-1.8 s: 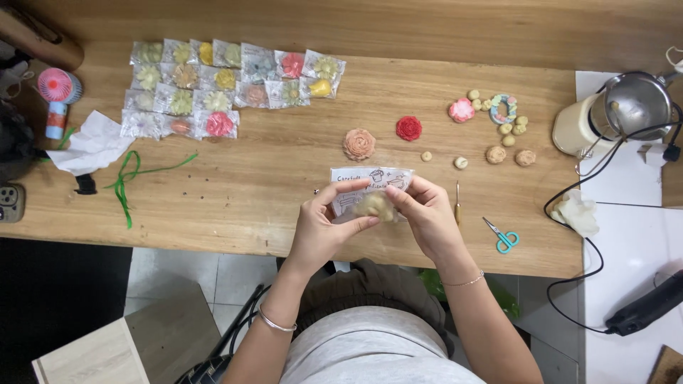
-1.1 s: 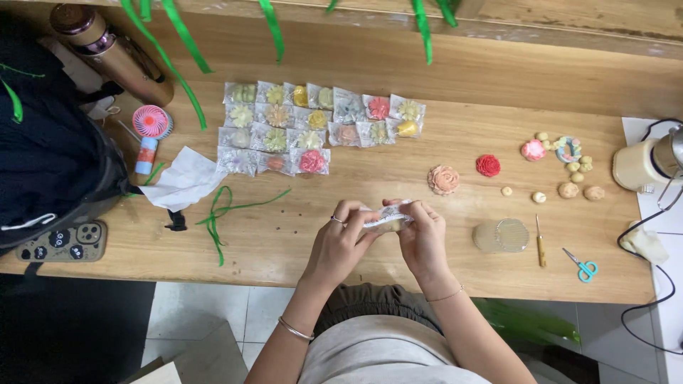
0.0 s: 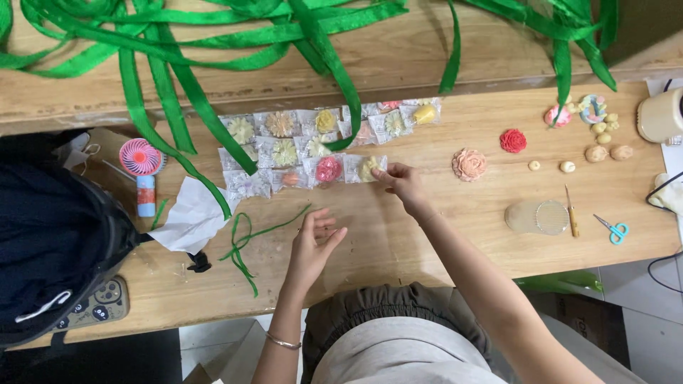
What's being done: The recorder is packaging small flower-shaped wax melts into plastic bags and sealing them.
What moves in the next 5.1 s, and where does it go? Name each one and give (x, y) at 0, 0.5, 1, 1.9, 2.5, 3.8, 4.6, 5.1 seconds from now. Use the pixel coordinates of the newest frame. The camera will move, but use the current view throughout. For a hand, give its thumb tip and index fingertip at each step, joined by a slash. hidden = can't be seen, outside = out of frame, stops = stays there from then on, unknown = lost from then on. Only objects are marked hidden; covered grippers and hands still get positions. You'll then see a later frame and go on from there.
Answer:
plastic bag with pale yellow wax flower: (369, 169) (372, 168) (370, 129) stops
clear printed plastic bag: hidden hidden hidden hidden hidden (526, 80) (489, 236) (527, 202)
left hand: (343, 230)/(327, 211) (325, 249)/(315, 234) (336, 214)/(334, 201) outside outside (481, 137)/(358, 2) (494, 236)/(489, 219) (538, 200)/(526, 173)
right hand: (376, 172)/(378, 173) (373, 174)/(394, 168) (375, 166)/(372, 161) outside outside (542, 133)/(542, 106) (494, 214)/(504, 191) (534, 191)/(535, 190)

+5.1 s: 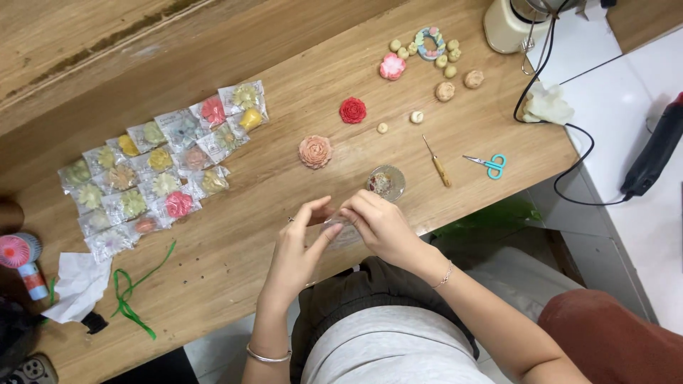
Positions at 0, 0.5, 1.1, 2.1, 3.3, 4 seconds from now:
clear printed plastic bag: (337, 227) (365, 245) (366, 231) (340, 260) (346, 227) (364, 215)
cream rose-shaped wax melt: (445, 92) (445, 92) (445, 92) (445, 92) (428, 103) (433, 102)
left hand: (339, 226)/(328, 200) (317, 213)/(321, 217) (329, 219)/(331, 214) (343, 298)/(330, 201) (342, 262)/(305, 225) (359, 252)/(327, 215)
right hand: (346, 212)/(349, 209) (335, 232)/(327, 207) (350, 248)/(352, 235) (337, 281)/(336, 276) (417, 107)/(433, 97) (421, 114)/(439, 77)

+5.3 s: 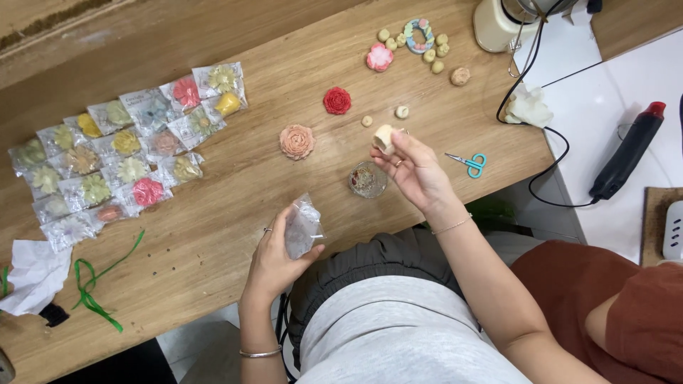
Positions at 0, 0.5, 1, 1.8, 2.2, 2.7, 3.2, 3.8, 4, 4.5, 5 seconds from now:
clear printed plastic bag: (303, 227) (318, 204) stops
cream rose-shaped wax melt: (385, 139) (382, 163) (371, 183) (371, 190) (371, 188) (366, 187) (367, 187) (364, 185) (365, 185) (368, 189) (370, 188)
left hand: (321, 249)/(293, 203) (332, 230)/(307, 182) (366, 224)/(326, 163) (382, 203)/(366, 184) (383, 201)/(364, 184) (382, 198)/(358, 186) (378, 198)/(360, 185) (377, 196)/(355, 185) (380, 199)/(353, 178) (380, 203)/(363, 176) (383, 202)/(366, 177)
right hand: (404, 133)/(386, 135) (394, 156)/(382, 161) (379, 163)/(371, 187) (372, 180)/(370, 182) (372, 172)/(370, 178) (368, 177)/(364, 184) (373, 169)/(366, 179) stops

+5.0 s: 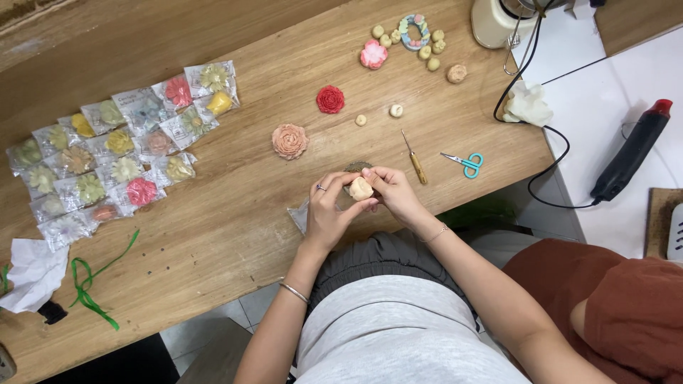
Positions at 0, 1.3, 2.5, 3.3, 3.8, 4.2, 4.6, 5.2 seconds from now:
cream rose-shaped wax melt: (361, 189) (359, 181) (356, 184) (356, 182) (357, 180) (355, 180) (356, 182) (326, 166)
left hand: (374, 203)/(357, 178) (369, 196)/(355, 166) (372, 196)/(350, 179) (369, 194)/(353, 168) (367, 192)/(352, 169) (369, 192)/(351, 172) (369, 192)/(352, 172) (308, 163)/(337, 158)
right hand: (367, 170)/(359, 182) (363, 170)/(364, 172) (370, 173)/(369, 164) (373, 172)/(367, 163) (374, 191)/(353, 181) (380, 184)/(372, 172) (373, 183)/(367, 173) (369, 182)/(367, 152)

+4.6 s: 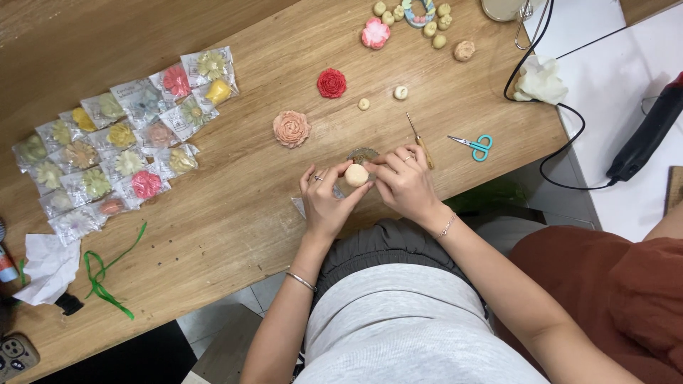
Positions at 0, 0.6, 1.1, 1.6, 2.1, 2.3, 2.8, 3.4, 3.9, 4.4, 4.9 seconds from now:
clear printed plastic bag: (300, 205) (300, 205) (300, 205) (333, 197) (322, 193) (309, 204) (282, 229) (265, 257) (251, 266) (281, 266) (361, 227)
cream rose-shaped wax melt: (356, 175) (326, 159) (363, 171) (381, 159) (373, 169) (369, 164) (346, 177) (329, 194) (319, 199) (335, 201) (367, 194)
left hand: (370, 185)/(353, 166) (307, 157)/(337, 151) (320, 177)/(356, 178) (352, 222)/(321, 169) (345, 205)/(306, 170) (336, 214)/(298, 182) (319, 236)/(277, 195) (310, 261)/(271, 209) (301, 268)/(263, 210) (335, 264)/(280, 203) (368, 242)/(335, 169)
right hand: (374, 176)/(367, 166) (369, 176)/(366, 144) (361, 186)/(362, 158) (388, 154)/(381, 154) (384, 177)/(371, 159) (386, 155)/(356, 163) (360, 162)/(331, 190) (336, 207)/(328, 181) (315, 219)/(320, 181) (327, 219)/(338, 188) (377, 203)/(365, 186)

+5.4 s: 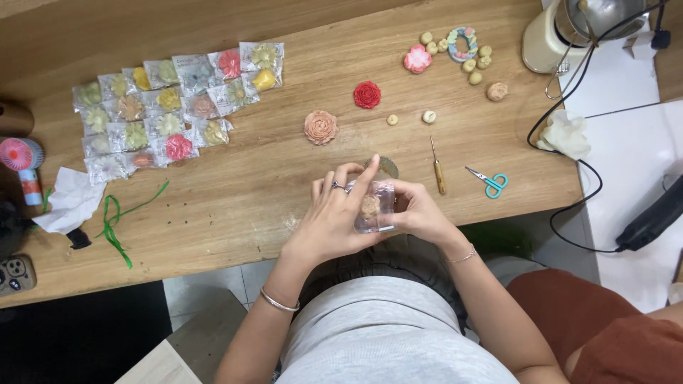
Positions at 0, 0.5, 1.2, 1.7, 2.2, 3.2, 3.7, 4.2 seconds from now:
clear printed plastic bag: (371, 208) (357, 196) (357, 204) (364, 207) (358, 216) (379, 228) (382, 196) (388, 203)
cream rose-shaped wax melt: (370, 205) (369, 192) (343, 199) (344, 194) (333, 203) (373, 232) (371, 209) (387, 218)
left hand: (385, 238)/(375, 158) (330, 189)/(344, 185) (360, 212)/(368, 192) (344, 207)/(348, 180) (340, 214)/(344, 198) (367, 213)/(380, 188) (355, 178)/(363, 181) (366, 187)/(369, 180)
right hand: (376, 222)/(368, 193) (370, 213)/(369, 180) (358, 215)/(358, 190) (349, 212)/(352, 187) (343, 224)/(343, 197) (393, 232)/(400, 225) (415, 189)/(443, 149) (418, 174)/(410, 160)

